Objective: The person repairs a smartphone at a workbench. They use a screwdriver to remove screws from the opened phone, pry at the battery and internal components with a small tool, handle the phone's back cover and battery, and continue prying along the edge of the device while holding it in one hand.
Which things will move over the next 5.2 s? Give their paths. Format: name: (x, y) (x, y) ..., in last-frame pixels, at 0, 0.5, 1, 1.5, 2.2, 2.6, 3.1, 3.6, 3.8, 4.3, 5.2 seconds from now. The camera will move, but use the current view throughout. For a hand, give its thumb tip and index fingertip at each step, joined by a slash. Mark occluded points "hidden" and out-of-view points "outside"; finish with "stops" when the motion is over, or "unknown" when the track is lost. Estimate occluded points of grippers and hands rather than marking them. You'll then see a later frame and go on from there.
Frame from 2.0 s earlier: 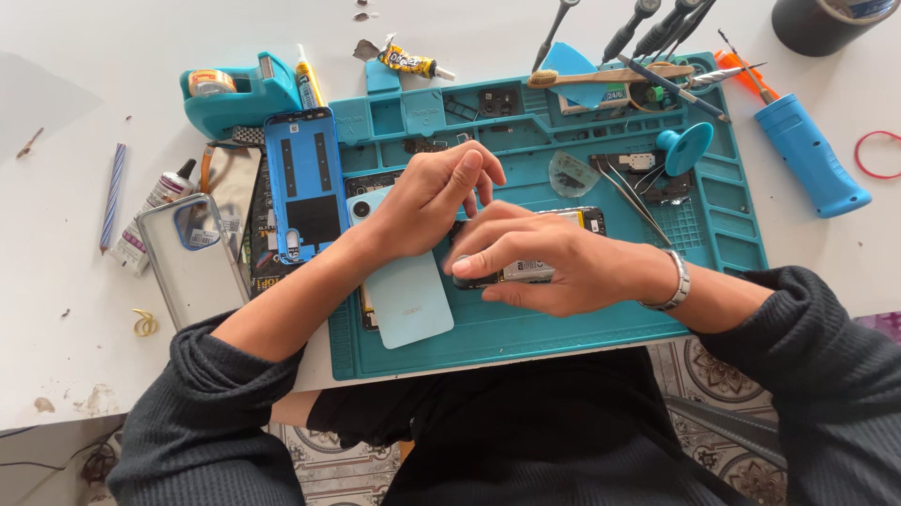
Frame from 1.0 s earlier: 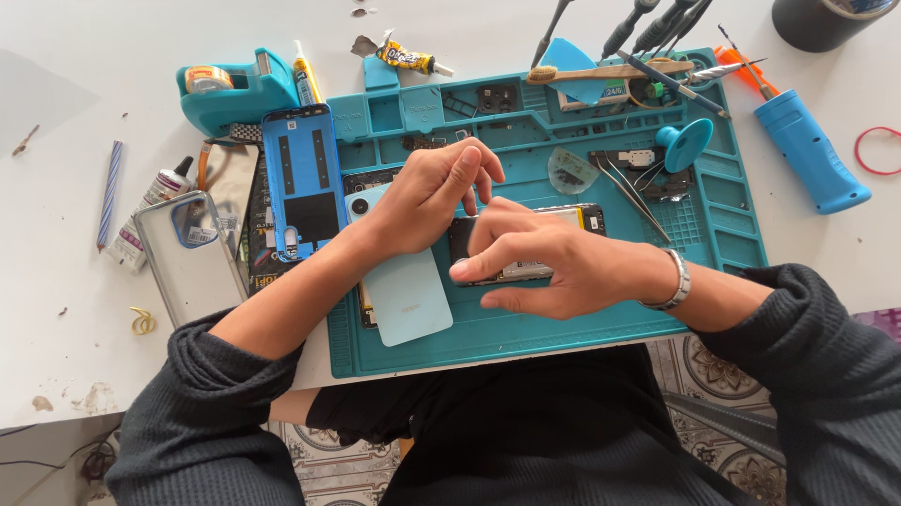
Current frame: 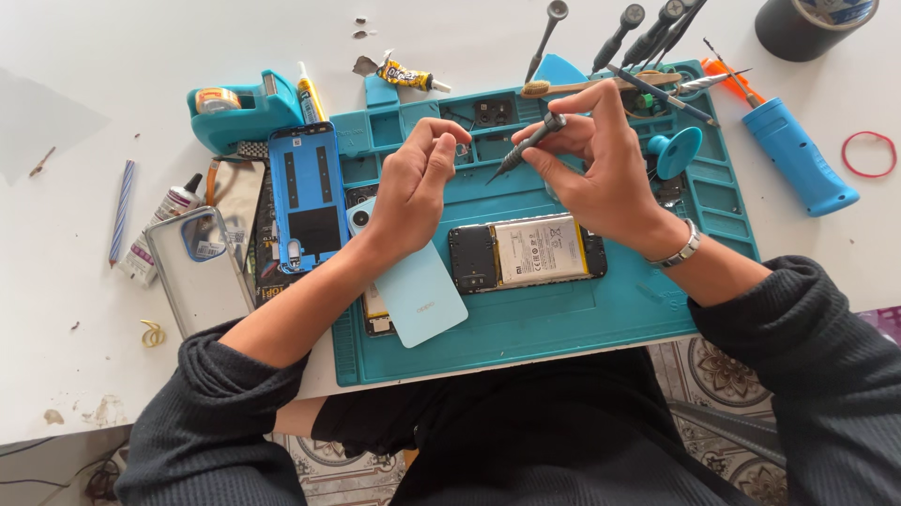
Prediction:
dark grey precision screwdriver: (525, 146) (517, 145) (530, 139) (532, 143) (531, 146) (528, 150) (524, 161) (522, 164) (521, 164) (521, 164) (489, 237)
left hand: (448, 135)/(464, 143) (456, 140)/(473, 151) (483, 168)/(477, 160) (488, 181)/(469, 172) (487, 189)/(470, 182) (489, 193)/(471, 185) (498, 206)/(473, 193) (499, 208)/(473, 193) (499, 210)/(473, 194) (500, 208)/(476, 195) (459, 168)/(484, 176)
right hand: (530, 151)/(560, 113) (527, 149)/(554, 118) (541, 146)/(572, 113) (543, 150)/(573, 114) (541, 151)/(571, 116) (535, 158)/(565, 111) (532, 163)/(553, 128) (529, 166)/(547, 135) (529, 166)/(547, 134) (529, 166)/(547, 134) (493, 249)/(493, 222)

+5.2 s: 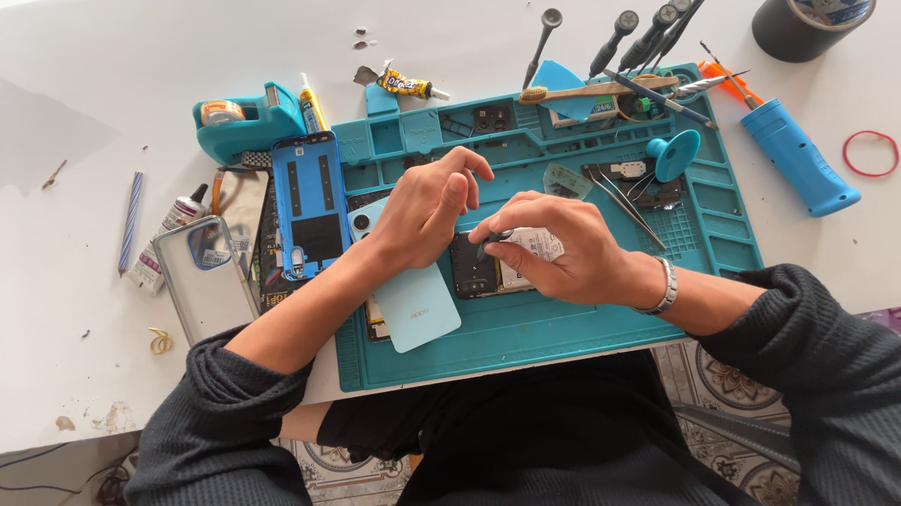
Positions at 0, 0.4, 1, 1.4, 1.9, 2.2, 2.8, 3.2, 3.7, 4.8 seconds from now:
dark grey precision screwdriver: (490, 242) (479, 258) (474, 260) (471, 258) (478, 254) (484, 251) (531, 149) (538, 144) (536, 145) (530, 148)
left hand: (458, 174)/(485, 181) (460, 172)/(484, 183) (461, 173)/(485, 187) (459, 171)/(484, 187) (458, 171)/(483, 187) (447, 151)/(450, 162) (468, 186)/(459, 186) (459, 160)/(449, 175) (479, 171)/(469, 173) (475, 165)/(464, 179)
right hand: (494, 254)/(493, 227) (490, 277)/(479, 252) (494, 289)/(474, 262) (495, 297)/(471, 260) (495, 288)/(478, 255) (497, 265)/(500, 243) (536, 155)/(563, 112) (544, 149)/(573, 102) (544, 147)/(577, 105) (547, 144)/(577, 111)

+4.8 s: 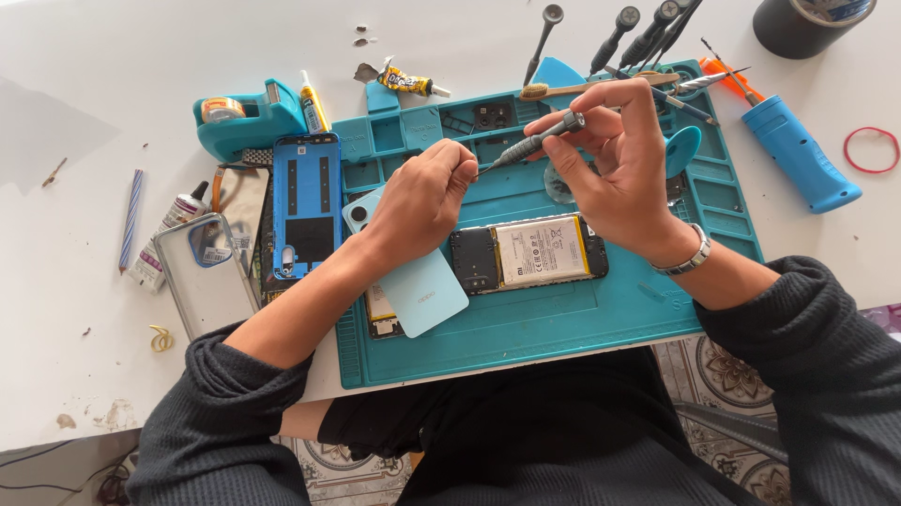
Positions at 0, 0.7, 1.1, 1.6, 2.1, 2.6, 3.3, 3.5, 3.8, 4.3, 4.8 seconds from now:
dark grey precision screwdriver: (531, 145) (529, 146) (519, 198) (505, 216) (493, 235) (495, 235) (491, 234) (493, 233) (502, 207) (526, 161) (525, 161)
left hand: (475, 162)/(465, 177) (478, 165)/(466, 180) (485, 170)/(472, 178) (488, 174)/(475, 183) (488, 174)/(472, 185) (487, 174)/(471, 187) (466, 159)/(462, 170) (468, 160)/(463, 171) (467, 165)/(465, 170) (476, 188)/(465, 182) (471, 180)/(461, 180)
right hand: (548, 141)/(578, 108) (549, 140)/(577, 110) (530, 185)/(539, 153) (514, 209)/(515, 185) (510, 266)/(478, 239) (515, 257)/(500, 237) (510, 256)/(494, 235) (511, 260)/(494, 234) (508, 222)/(512, 179) (528, 175)/(543, 123) (529, 175)/(542, 120)

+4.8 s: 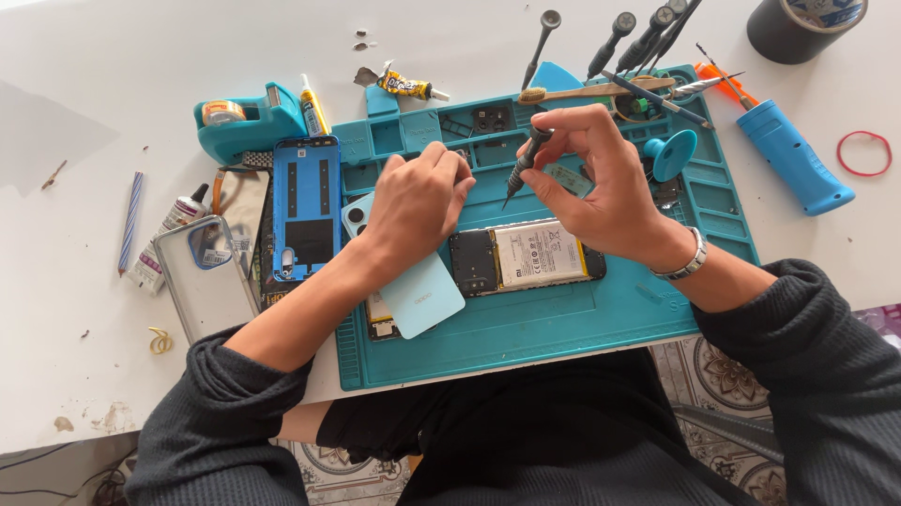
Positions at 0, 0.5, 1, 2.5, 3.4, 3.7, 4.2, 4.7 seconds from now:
left hand: (470, 183)/(459, 183) (473, 186)/(465, 187) (478, 205)/(460, 169) (469, 189)/(471, 183) (472, 186)/(473, 189) (485, 202)/(474, 189) (483, 197)/(471, 189) (482, 195)/(466, 190)
right hand: (527, 178)/(540, 124) (527, 178)/(539, 124) (526, 180)/(540, 124) (538, 159)/(542, 127) (535, 163)/(535, 142) (538, 158)/(540, 135) stops

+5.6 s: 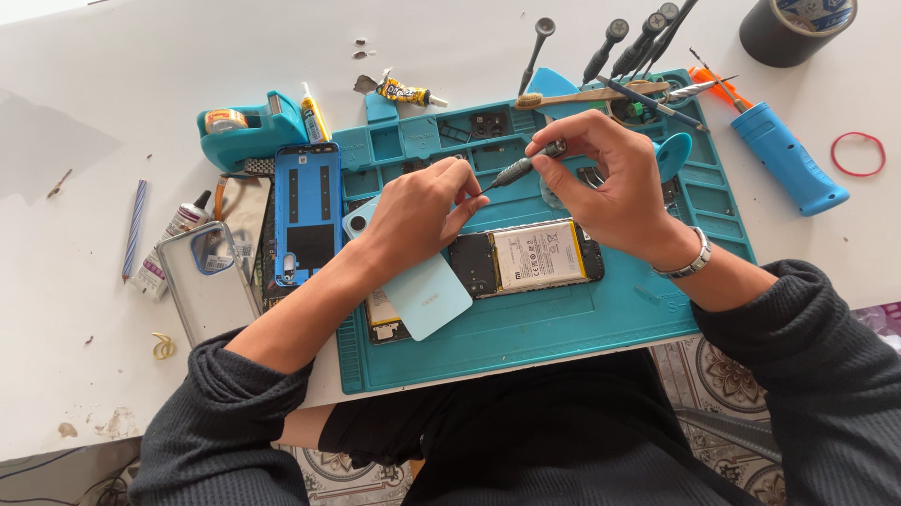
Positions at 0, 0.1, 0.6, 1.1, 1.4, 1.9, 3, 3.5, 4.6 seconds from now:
dark grey precision screwdriver: (521, 169) (521, 168) (518, 170) (491, 219) (486, 226) (468, 235) (459, 239) (469, 239) (479, 295)
left hand: (485, 202)/(465, 197) (485, 201)/(465, 197) (495, 211)/(471, 189) (480, 211)/(474, 198) (481, 210)/(475, 199) (475, 215)/(474, 197) (474, 215)/(474, 196) (474, 219)/(474, 198) (479, 182)/(472, 196)
right hand: (539, 162)/(541, 139) (539, 162)/(541, 139) (539, 161)/(544, 131) (512, 214)/(528, 196) (502, 224)/(518, 205) (494, 263)/(472, 232) (489, 304)/(458, 248) (484, 273)/(475, 235) (478, 309)/(467, 291)

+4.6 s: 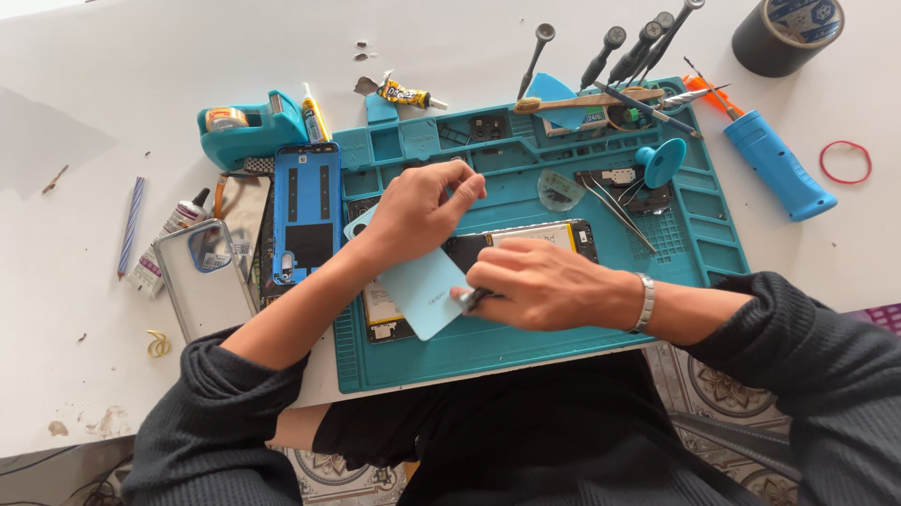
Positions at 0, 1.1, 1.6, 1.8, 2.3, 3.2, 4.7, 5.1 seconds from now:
dark grey precision screwdriver: (476, 297) (542, 182) (552, 192) (542, 194) (537, 201) (532, 202) hidden hidden
pale blue phone back cover: (412, 270) (537, 253) (512, 255) (510, 253) (510, 254) (497, 253) (489, 163) (489, 166)
opened black smartphone with white battery: (518, 257) (518, 257) (518, 257) (518, 257) (506, 257) (495, 258) (485, 171) (489, 171)
left hand: (477, 185)/(470, 199) (549, 291)/(526, 210) (523, 288)/(493, 231) (526, 293)/(490, 231) (510, 308)/(496, 228) (480, 308)/(463, 229) (480, 174)/(485, 169) (474, 167)/(492, 173)
right hand: (474, 310)/(464, 292) (541, 229)/(538, 205) (542, 262)/(548, 213) (548, 284)/(547, 209) (546, 293)/(549, 212) (537, 291)/(540, 208) (524, 176)/(513, 145) (515, 186)/(509, 142)

